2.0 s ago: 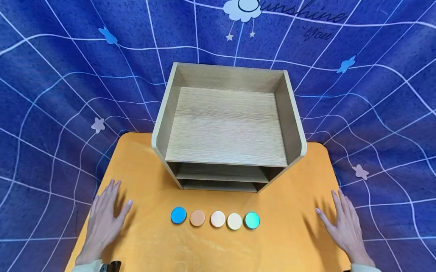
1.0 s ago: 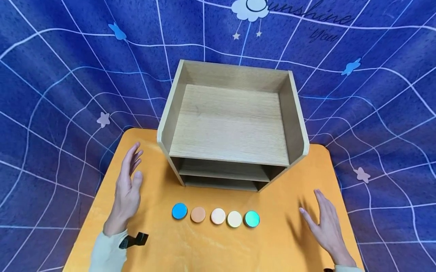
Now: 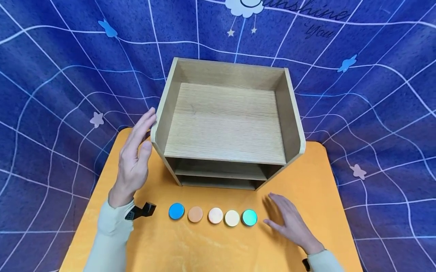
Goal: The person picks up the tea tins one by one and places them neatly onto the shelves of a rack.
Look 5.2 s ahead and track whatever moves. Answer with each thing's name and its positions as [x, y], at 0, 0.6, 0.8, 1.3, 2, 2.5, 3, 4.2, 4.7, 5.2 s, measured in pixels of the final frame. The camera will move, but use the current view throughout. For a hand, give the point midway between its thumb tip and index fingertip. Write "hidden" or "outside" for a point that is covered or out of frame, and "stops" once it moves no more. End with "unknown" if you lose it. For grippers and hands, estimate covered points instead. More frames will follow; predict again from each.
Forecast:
shiny teal-blue tea tin: [249, 218] [249, 218] [249, 218] [249, 218] [249, 218] [251, 216] [253, 214] [251, 178] [226, 153] [201, 142]
right hand: [262, 207] [249, 218] [247, 219] [242, 219] [242, 218] [244, 216] [247, 214] [243, 179] [218, 155] [193, 142]

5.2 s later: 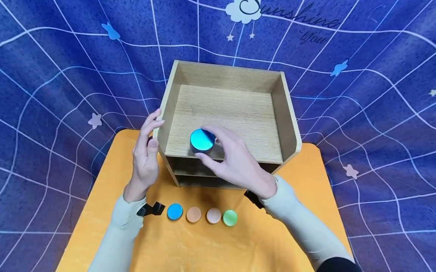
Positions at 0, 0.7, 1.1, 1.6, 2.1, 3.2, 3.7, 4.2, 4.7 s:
shiny teal-blue tea tin: [202, 141] [181, 139] [178, 140] stops
right hand: [194, 142] [174, 139] [172, 139] [169, 140] [195, 154] [226, 214] [226, 217] stops

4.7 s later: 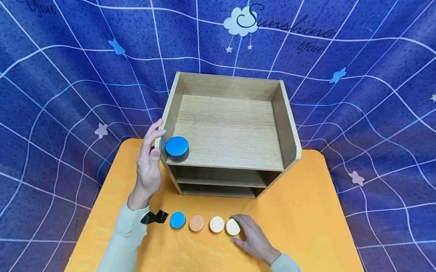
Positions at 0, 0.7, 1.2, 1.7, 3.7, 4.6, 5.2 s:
lime green tea tin: [233, 227] [233, 226] [233, 226] [234, 223] [227, 218] [228, 200] [225, 182]
right hand: [227, 228] [226, 227] [226, 226] [227, 222] [222, 216] [222, 197] [219, 181]

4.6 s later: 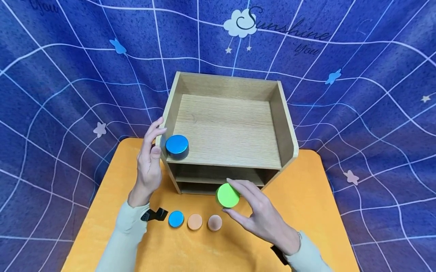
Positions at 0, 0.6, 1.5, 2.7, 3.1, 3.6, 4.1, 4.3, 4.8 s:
lime green tea tin: [228, 196] [225, 178] [212, 152] [201, 147] stops
right hand: [221, 194] [219, 178] [206, 153] [194, 147] [193, 147] [194, 148] [206, 154] [210, 158] [217, 175]

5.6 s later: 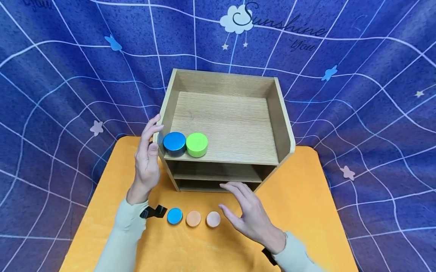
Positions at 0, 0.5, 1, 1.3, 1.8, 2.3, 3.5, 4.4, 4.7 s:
orange tea tin: [213, 219] [213, 219] [213, 219] [213, 219] [212, 220] [213, 220] [217, 216] [220, 211] [219, 207]
right hand: [216, 195] [211, 207] [207, 215] [205, 218] [204, 219] [205, 219] [210, 215] [211, 211] [211, 207]

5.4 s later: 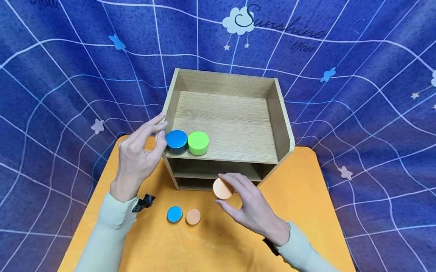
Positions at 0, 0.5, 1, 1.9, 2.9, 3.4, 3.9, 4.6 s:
orange tea tin: [223, 188] [228, 169] [227, 151] [220, 142] stops
right hand: [213, 189] [219, 169] [218, 151] [210, 143] [212, 143] [210, 167] [195, 201] [188, 216]

